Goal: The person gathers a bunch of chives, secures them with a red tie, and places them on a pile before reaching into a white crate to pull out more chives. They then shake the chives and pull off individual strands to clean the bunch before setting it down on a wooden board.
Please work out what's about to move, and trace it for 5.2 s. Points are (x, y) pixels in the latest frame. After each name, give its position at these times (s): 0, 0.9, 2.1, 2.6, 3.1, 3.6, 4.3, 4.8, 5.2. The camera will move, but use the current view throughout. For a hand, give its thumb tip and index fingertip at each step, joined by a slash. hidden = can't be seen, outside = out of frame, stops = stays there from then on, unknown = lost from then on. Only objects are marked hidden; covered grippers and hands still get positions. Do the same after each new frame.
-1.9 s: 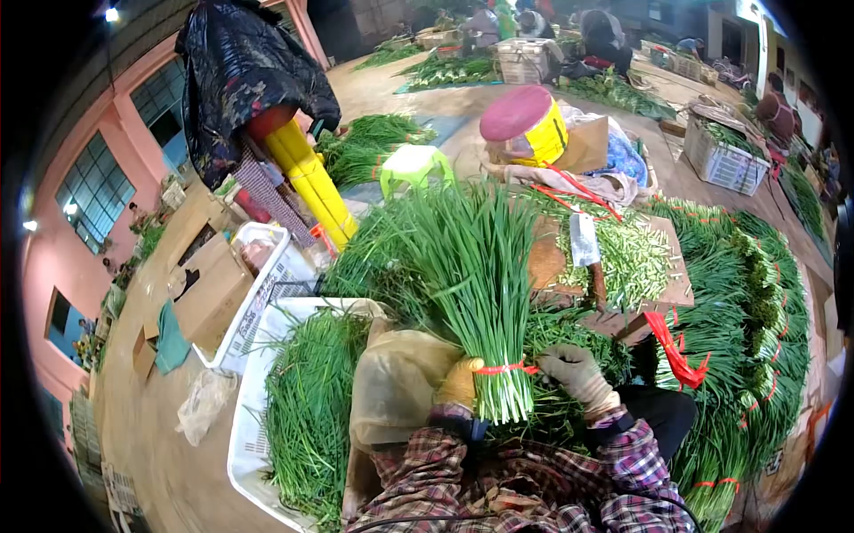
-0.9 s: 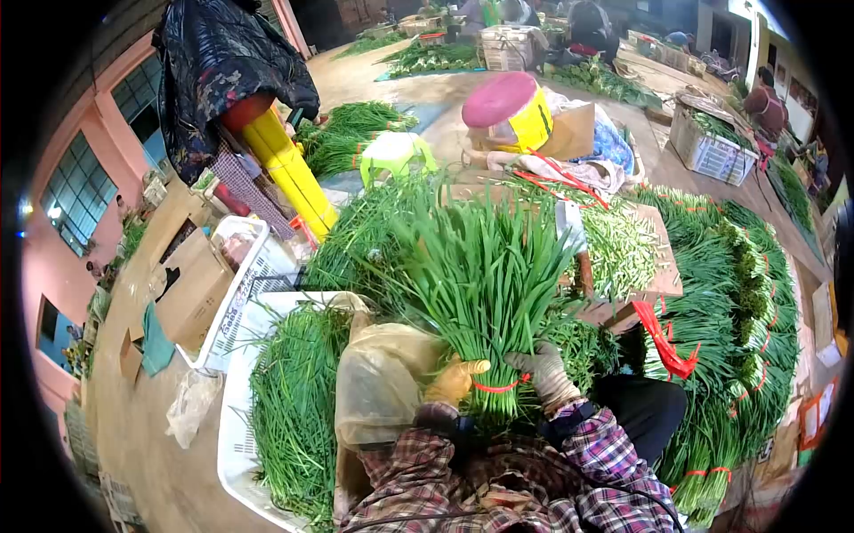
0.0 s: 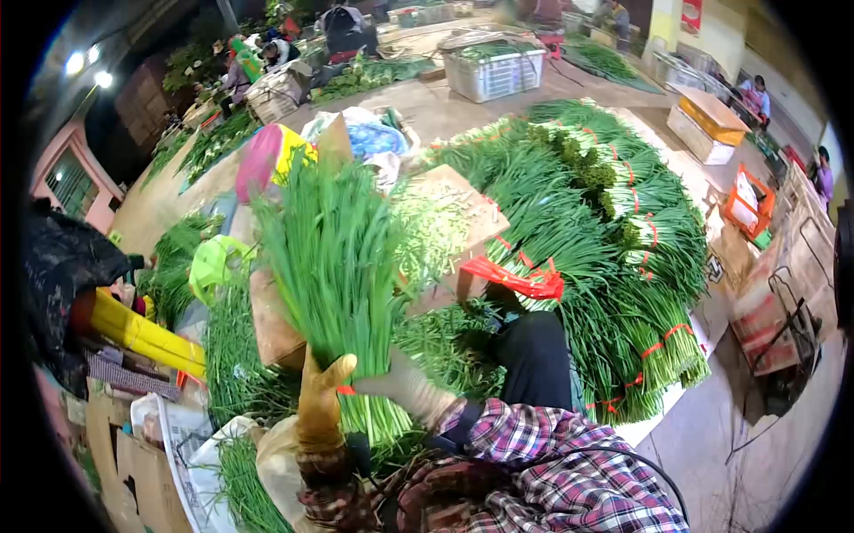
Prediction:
chive bundle with red tie: (340, 293) (530, 122) hidden hidden hidden hidden hidden hidden hidden
left hand: (347, 353)/(333, 325) (374, 343)/(375, 343) outside outside outside outside outside outside outside
right hand: (355, 383)/(362, 338) (509, 127)/(505, 133) (273, 338)/(275, 332) (252, 471)/(249, 467) (265, 471)/(260, 466) (259, 470)/(256, 465) stops

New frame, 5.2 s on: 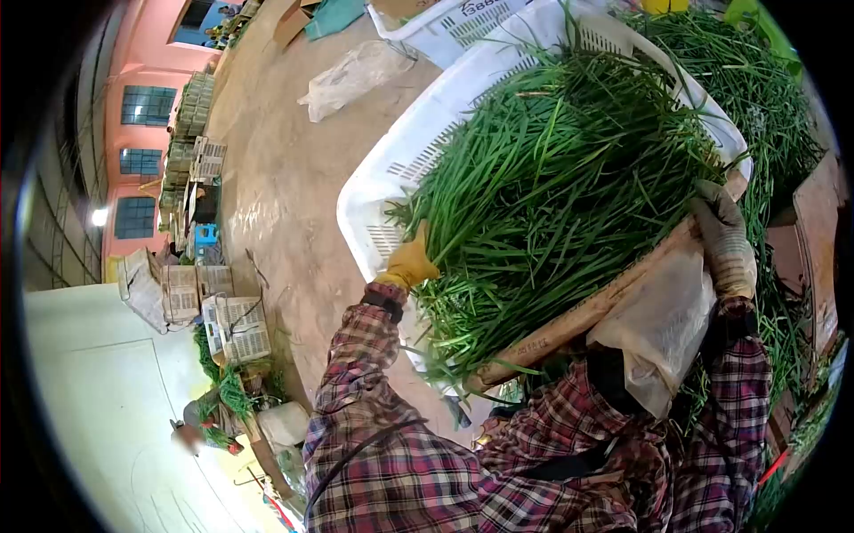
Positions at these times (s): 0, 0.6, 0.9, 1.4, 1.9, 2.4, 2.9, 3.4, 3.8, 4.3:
untied bunch of chives: (464, 187) (467, 192) (469, 190) (462, 199) (458, 212) (441, 239) (437, 237) (443, 232) (436, 236) (459, 227)
left hand: (436, 275)/(417, 219) (445, 274)/(422, 218) (447, 276)/(418, 223) (426, 258)/(437, 223) (435, 256)/(428, 240) (470, 338)/(444, 296) (442, 300)/(432, 280) (462, 345)/(438, 301) (464, 347)/(446, 293) (433, 279)/(416, 229)
right hand: (695, 198)/(695, 183) (694, 199)/(696, 181) (694, 199)/(697, 181) (663, 218)/(667, 186) (416, 270)/(421, 284) (449, 279)/(441, 285) (454, 272)/(440, 274) (456, 271)/(443, 275) (454, 273)/(444, 275) (461, 266)/(446, 266)

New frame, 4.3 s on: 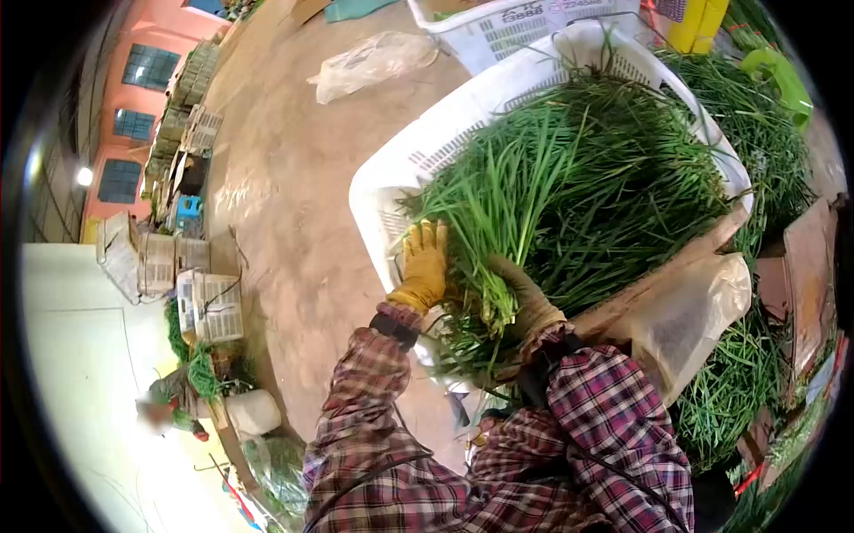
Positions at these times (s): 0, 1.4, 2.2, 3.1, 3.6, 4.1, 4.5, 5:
untied bunch of chives: (494, 220) (389, 256) (824, 280) (766, 393) (786, 376) hidden (811, 422) hidden
left hand: (444, 272)/(435, 220) (443, 272)/(451, 247) (762, 340)/(750, 287) (760, 394)/(761, 399) (755, 420)/(757, 403) unknown
right hand: (495, 258)/(476, 257) (489, 420)/(441, 400) (793, 371)/(787, 349) (761, 472)/(773, 436) (791, 377)/(793, 360) unknown

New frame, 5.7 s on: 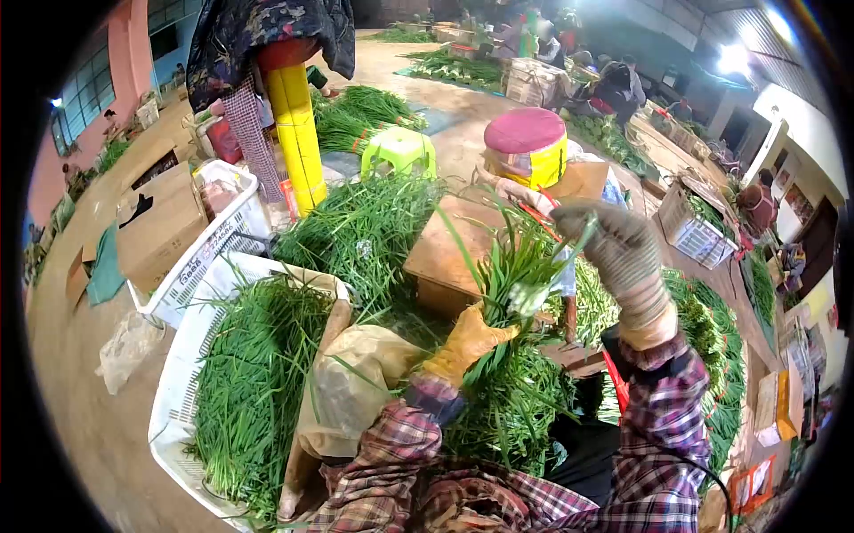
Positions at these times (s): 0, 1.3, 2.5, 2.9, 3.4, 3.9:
untied bunch of chives: (514, 296) (501, 284) (494, 299) (481, 306) (467, 320) (516, 320)
single long chive strand: hidden hidden (677, 220) (698, 297) (576, 413) hidden
left hand: (511, 324)/(505, 302) (510, 314)/(501, 295) (505, 313)/(496, 290) (498, 306)/(481, 284) (479, 300)/(472, 286) (509, 345)/(519, 325)
right hand: (572, 220)/(560, 204) (554, 160)/(553, 163) unknown

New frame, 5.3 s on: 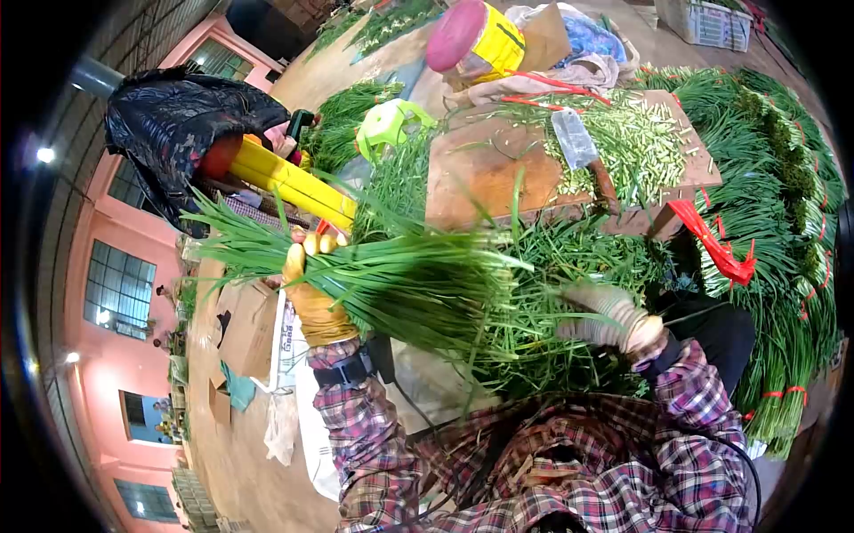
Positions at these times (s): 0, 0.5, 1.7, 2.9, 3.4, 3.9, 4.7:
untied bunch of chives: (387, 280) (388, 313) (394, 291) (422, 287) (429, 282) (433, 286) (423, 300)
left hand: (293, 241)/(298, 236) (284, 319)/(297, 314) (296, 258)/(308, 255) (332, 305)/(334, 282) (330, 302)/(331, 286) (334, 303)/(334, 278) (316, 328)/(330, 310)
right hand: (559, 330)/(560, 288) (544, 252)/(542, 253) (549, 292)/(550, 253) (614, 250)/(612, 251) (513, 263)/(533, 245) (582, 259)/(588, 237) (514, 293)/(512, 272)

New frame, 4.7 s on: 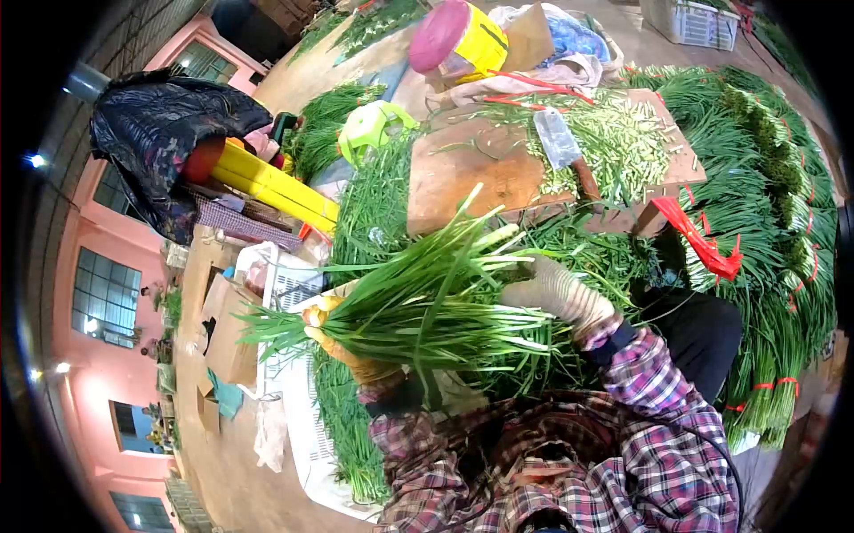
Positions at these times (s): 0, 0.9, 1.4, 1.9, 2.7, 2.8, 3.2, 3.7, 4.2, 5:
untied bunch of chives: (407, 304) (387, 322) (406, 322) (410, 320) (415, 302) (409, 307) (408, 298) (396, 290) (384, 283) (411, 278)
left hand: (300, 334)/(314, 316) (280, 331)/(287, 317) (300, 319)/(312, 315) (300, 312)/(314, 303) (302, 302)/(313, 289) (299, 295)/(306, 295) (303, 292)/(309, 266) (294, 282)/(307, 253) (298, 269)/(315, 239) (294, 276)/(301, 245)
right hand: (499, 294)/(496, 273) (568, 268)/(563, 259) (491, 306)/(484, 290) (529, 290)/(520, 259) (544, 284)/(534, 259) (494, 318)/(478, 297) (536, 313)/(523, 296) (585, 307)/(579, 309) (467, 307)/(479, 256) (522, 298)/(515, 284)

